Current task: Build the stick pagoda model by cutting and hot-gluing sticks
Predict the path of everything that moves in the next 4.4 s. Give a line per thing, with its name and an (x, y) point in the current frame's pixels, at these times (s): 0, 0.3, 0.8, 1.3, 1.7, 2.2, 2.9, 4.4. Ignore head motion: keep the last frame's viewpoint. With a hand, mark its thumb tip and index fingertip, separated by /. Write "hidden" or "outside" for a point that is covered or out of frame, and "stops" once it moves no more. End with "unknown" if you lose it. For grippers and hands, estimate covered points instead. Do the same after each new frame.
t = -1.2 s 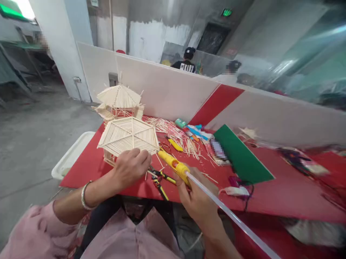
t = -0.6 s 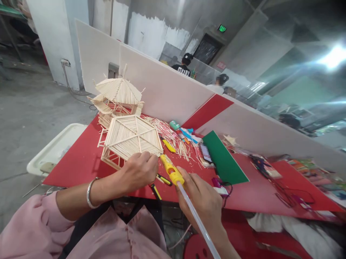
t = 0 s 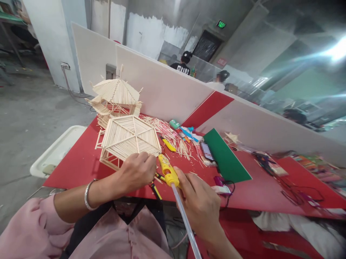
yellow hot glue gun: (168, 171) (168, 171) (168, 171) (168, 171) (168, 171) (168, 171) (169, 171) (178, 164)
left hand: (154, 161)/(151, 167) (154, 161)/(151, 165) (154, 161)/(151, 166) (154, 161)/(151, 165) (154, 161)/(151, 165) (154, 161)/(151, 166) (152, 160)/(150, 165) (141, 159)/(146, 158)
right hand: (177, 180)/(175, 166) (177, 180)/(175, 164) (176, 180)/(175, 163) (177, 180)/(175, 163) (177, 180)/(175, 163) (177, 180)/(174, 164) (178, 180)/(174, 164) (176, 171)/(171, 175)

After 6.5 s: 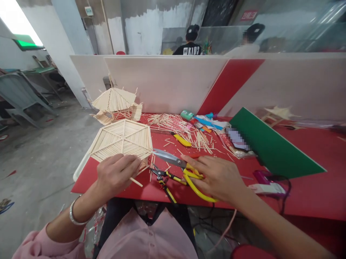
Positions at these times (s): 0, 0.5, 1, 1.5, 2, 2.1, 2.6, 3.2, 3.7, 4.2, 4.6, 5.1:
scissors with yellow and red handles: (185, 166) (188, 168) (189, 166) (193, 168) (192, 166) (192, 166) (185, 167) (189, 171) (195, 177) (202, 187) (186, 153) (176, 147)
short wooden stick: (136, 182) (139, 182) (143, 184) (142, 182) (143, 182) (143, 182) (145, 181) (146, 179) (141, 163) (152, 165) (174, 237) (153, 198)
left hand: (138, 163)/(140, 163) (140, 163)/(142, 163) (143, 164)/(144, 164) (141, 163)/(141, 163) (142, 163)/(141, 164) (141, 163)/(142, 165) (142, 162)/(142, 164) (143, 161)/(141, 165) (146, 153)/(152, 150) (157, 155)/(158, 156) (176, 212)/(185, 204) (150, 193)/(150, 180)
right hand: (189, 173)/(184, 158) (193, 173)/(188, 161) (208, 168)/(191, 158) (201, 172)/(194, 159) (198, 171)/(190, 157) (200, 170)/(191, 157) (207, 171)/(191, 161) (193, 176)/(188, 164) (191, 189)/(184, 169) (203, 203)/(188, 178) (188, 155)/(188, 146) (179, 166)/(174, 159)

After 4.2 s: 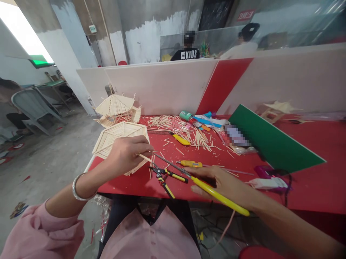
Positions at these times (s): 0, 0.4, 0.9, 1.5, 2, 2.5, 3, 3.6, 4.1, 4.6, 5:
scissors with yellow and red handles: (191, 176) (183, 151) (172, 145) stops
short wooden stick: (145, 158) (161, 215) (153, 194) (146, 202) (109, 191) (131, 191) (140, 183) (151, 173) hidden hidden hidden
left hand: (149, 148)/(150, 150) (164, 195)/(172, 190) (149, 190)/(150, 178) (145, 195)/(144, 192) (128, 179)/(120, 188) (145, 177)/(136, 188) (147, 176)/(146, 181) (148, 175)/(148, 182) (135, 151)/(133, 156) (139, 154)/(136, 156) (137, 151)/(137, 154)
right hand: (190, 189)/(179, 170) (184, 152)/(185, 144) (175, 162)/(170, 156) (152, 192)/(147, 182) (147, 167)/(152, 171) (151, 162)/(155, 170) (151, 173)/(150, 172) (164, 166)/(158, 162) (168, 170)/(164, 168) (165, 170)/(161, 168) (160, 173)/(157, 172)

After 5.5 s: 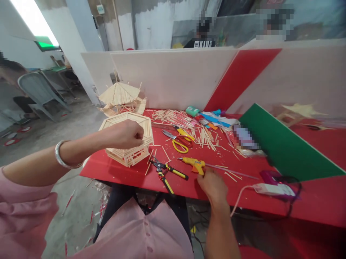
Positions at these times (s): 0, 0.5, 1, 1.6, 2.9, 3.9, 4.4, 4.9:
yellow hot glue gun: (195, 165) (196, 153) (159, 145) (160, 145) (179, 142) (175, 142) (172, 144) (170, 142)
short wooden stick: hidden (122, 147) (120, 148) (120, 149) (143, 141) (142, 140) (139, 144) (138, 142)
left hand: (138, 141)/(135, 145) (135, 134)/(134, 136) (129, 137)/(128, 138) (128, 137)/(127, 138) (132, 140)/(134, 143) (131, 141)/(133, 143) (129, 142)/(132, 145) (127, 142)/(129, 145)
right hand: (202, 174)/(203, 170) (194, 164)/(194, 161) (154, 152)/(162, 156) (156, 151)/(166, 154) (171, 148)/(183, 153) (167, 148)/(178, 153) (164, 149)/(175, 152) (164, 149)/(174, 150)

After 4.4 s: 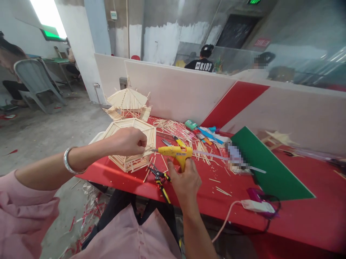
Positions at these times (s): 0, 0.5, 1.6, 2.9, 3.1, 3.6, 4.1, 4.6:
yellow hot glue gun: (177, 154) (176, 152) (182, 157) (182, 159) (184, 164) (180, 176) (178, 171) (177, 171)
short wooden stick: (149, 150) (148, 148) (152, 151) (154, 155) stops
left hand: (140, 148)/(141, 151) (138, 147)/(138, 151) (142, 150)/(143, 154) (143, 153)/(145, 158) stops
right hand: (170, 158)/(179, 162) (171, 158)/(179, 160) (176, 162)/(184, 169) (177, 164)/(186, 172) (176, 167)/(184, 174) (169, 172)/(181, 172) (171, 170)/(179, 172) (170, 170)/(177, 170)

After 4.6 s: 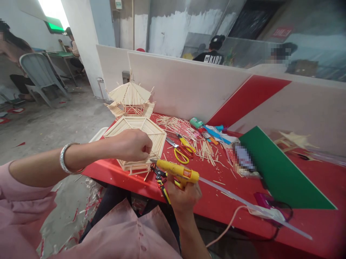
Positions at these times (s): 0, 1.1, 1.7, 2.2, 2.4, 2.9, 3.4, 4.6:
yellow hot glue gun: (179, 173) (179, 171) (179, 171) (179, 171) (180, 170) (180, 170) (180, 169) (161, 165)
left hand: (144, 153)/(145, 158) (144, 153)/(146, 158) (145, 154)/(146, 158) (145, 154)/(147, 159) (145, 154)/(146, 159) (145, 155)/(146, 160) (145, 154)/(146, 159) (139, 148)/(141, 154)
right hand: (172, 171)/(180, 171) (171, 170)/(177, 176) (170, 171)/(177, 175) (171, 171)/(177, 177) (170, 171)/(177, 177) (170, 172)/(177, 178) (170, 171)/(178, 178) (154, 169)/(163, 172)

